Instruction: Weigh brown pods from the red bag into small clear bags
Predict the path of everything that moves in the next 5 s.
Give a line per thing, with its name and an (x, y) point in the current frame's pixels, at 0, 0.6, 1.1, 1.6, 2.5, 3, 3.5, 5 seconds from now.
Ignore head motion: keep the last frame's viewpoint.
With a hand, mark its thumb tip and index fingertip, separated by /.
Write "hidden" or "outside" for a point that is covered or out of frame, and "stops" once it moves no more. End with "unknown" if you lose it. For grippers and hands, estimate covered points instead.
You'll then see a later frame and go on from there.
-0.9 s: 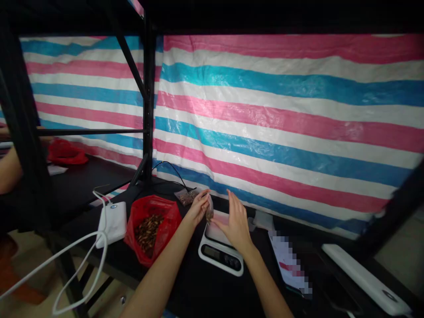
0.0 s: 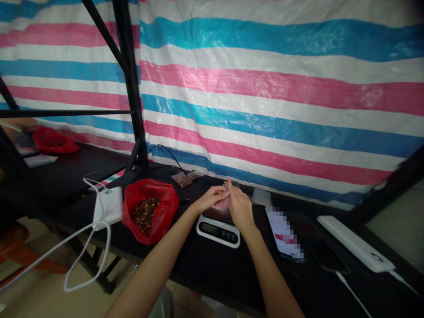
small clear zip bag: (226, 191) (229, 199) (231, 199) (229, 195) (237, 192) (220, 188) (167, 190) (148, 193)
left hand: (230, 193)/(226, 200) (231, 198)/(229, 202) (232, 197)/(233, 200) (230, 192)/(232, 195) (236, 196)/(233, 200) (217, 190)/(217, 185) (158, 177)/(158, 185) (141, 186)/(145, 185)
right hand: (228, 194)/(227, 177) (227, 194)/(228, 192) (232, 193)/(228, 189) (231, 195)/(229, 189) (246, 188)/(243, 184) (225, 200)/(220, 190) (174, 195)/(175, 189) (156, 189)/(159, 187)

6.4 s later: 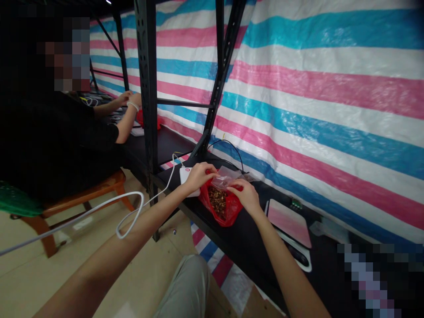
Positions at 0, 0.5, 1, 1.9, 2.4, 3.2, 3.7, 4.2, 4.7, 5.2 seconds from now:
small clear zip bag: (226, 179) (224, 178) (226, 179) (261, 185) (304, 196) (319, 207) (317, 208) (321, 217) (317, 202) (313, 202)
left hand: (218, 175)/(217, 176) (219, 174)/(216, 174) (220, 174)/(217, 175) (253, 189)/(249, 188) (295, 203)/(285, 205) (306, 212)/(301, 203) (316, 224)/(310, 210) (314, 229)/(303, 212) (310, 208)/(300, 210) (307, 208)/(299, 209)
right hand: (228, 186)/(228, 187) (226, 190)/(226, 191) (229, 191)/(226, 191) (267, 201)/(263, 197) (315, 206)/(306, 203) (336, 213)/(325, 210) (337, 214)/(329, 208) (347, 215)/(331, 211) (320, 214)/(312, 215) (316, 216)/(310, 219)

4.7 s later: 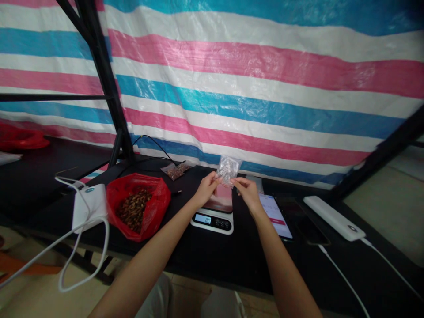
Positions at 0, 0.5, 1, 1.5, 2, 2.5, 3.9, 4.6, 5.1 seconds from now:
small clear zip bag: (228, 170) (227, 170) (227, 169) (228, 170) (225, 170) (226, 170) (223, 170) (253, 183) (253, 183)
left hand: (223, 178)/(219, 183) (222, 179)/(220, 181) (218, 178)/(219, 180) (220, 178)/(219, 182) (224, 183)/(222, 186) (225, 183)/(222, 186) (221, 179)/(220, 187) (182, 176)/(179, 171) (182, 170)/(181, 171)
right hand: (231, 180)/(229, 182) (230, 182)/(229, 186) (232, 182)/(229, 184) (233, 181)/(231, 183) (230, 183)/(229, 183) (228, 184)/(229, 188) (231, 179)/(227, 186) (262, 184)/(263, 189) (253, 183)/(251, 180)

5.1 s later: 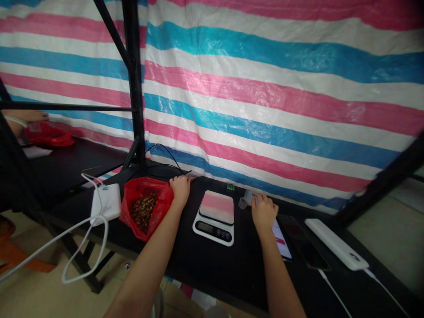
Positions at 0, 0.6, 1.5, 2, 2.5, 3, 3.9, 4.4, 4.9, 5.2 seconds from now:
small clear zip bag: (188, 177) (227, 189) (225, 198) (224, 197) (228, 200) (229, 201) (223, 200) (223, 194) (222, 194) (219, 193)
left hand: (190, 178)/(188, 179) (222, 185)/(222, 185) (225, 190)/(224, 196) (227, 191)/(224, 198) (230, 196)/(229, 200) (229, 195)/(227, 200) (222, 195)/(222, 192) (220, 188)/(219, 185) (215, 189)/(217, 184) (191, 186)/(196, 182)
right hand: (255, 199)/(253, 195) (231, 193)/(233, 190) (226, 196)/(223, 192) (227, 196)/(224, 196) (232, 197)/(228, 196) (231, 196)/(229, 197) (228, 200)/(223, 192) (230, 193)/(228, 191) (227, 197)/(226, 193) (225, 198)/(225, 192)

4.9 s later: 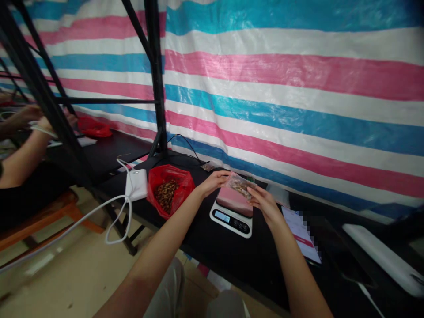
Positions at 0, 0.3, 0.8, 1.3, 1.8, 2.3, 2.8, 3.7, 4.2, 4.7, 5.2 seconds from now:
small clear zip bag: (240, 185) (238, 184) (184, 170) (161, 177) (161, 178) (163, 175) (164, 174) (166, 171) (168, 167) (196, 168) (251, 173)
left hand: (233, 179)/(235, 175) (208, 174)/(213, 171) (145, 166)/(153, 167) (158, 176)/(163, 162) (160, 174)/(161, 172) (157, 168)/(158, 168) (160, 174)/(161, 174) (160, 178)/(161, 178) (168, 179)/(170, 178) (195, 180)/(196, 180) (247, 184)/(246, 185)
right hand: (246, 189)/(245, 185) (244, 190)/(243, 184) (189, 172)/(191, 169) (168, 174)/(165, 169) (167, 175)/(165, 171) (168, 167)/(171, 167) (170, 162)/(174, 163) (171, 164)/(173, 158) (172, 161)/(172, 161) (204, 160)/(205, 149) (256, 178)/(255, 179)

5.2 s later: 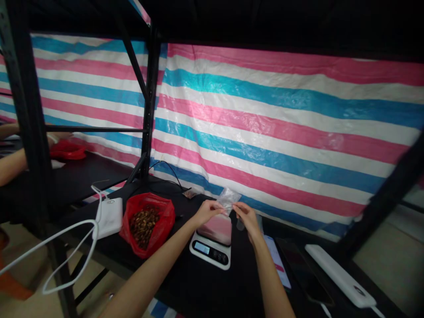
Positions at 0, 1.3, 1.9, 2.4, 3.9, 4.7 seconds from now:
left hand: (225, 211)/(225, 212) (220, 207)/(218, 207) (217, 211)/(217, 211) (217, 208)/(218, 211) (223, 214)/(221, 217) (223, 219)/(219, 225)
right hand: (232, 205)/(232, 206) (230, 210)/(229, 210) (230, 213)/(229, 215) (231, 215)/(231, 216) (228, 217)/(229, 217) (224, 218)/(223, 219)

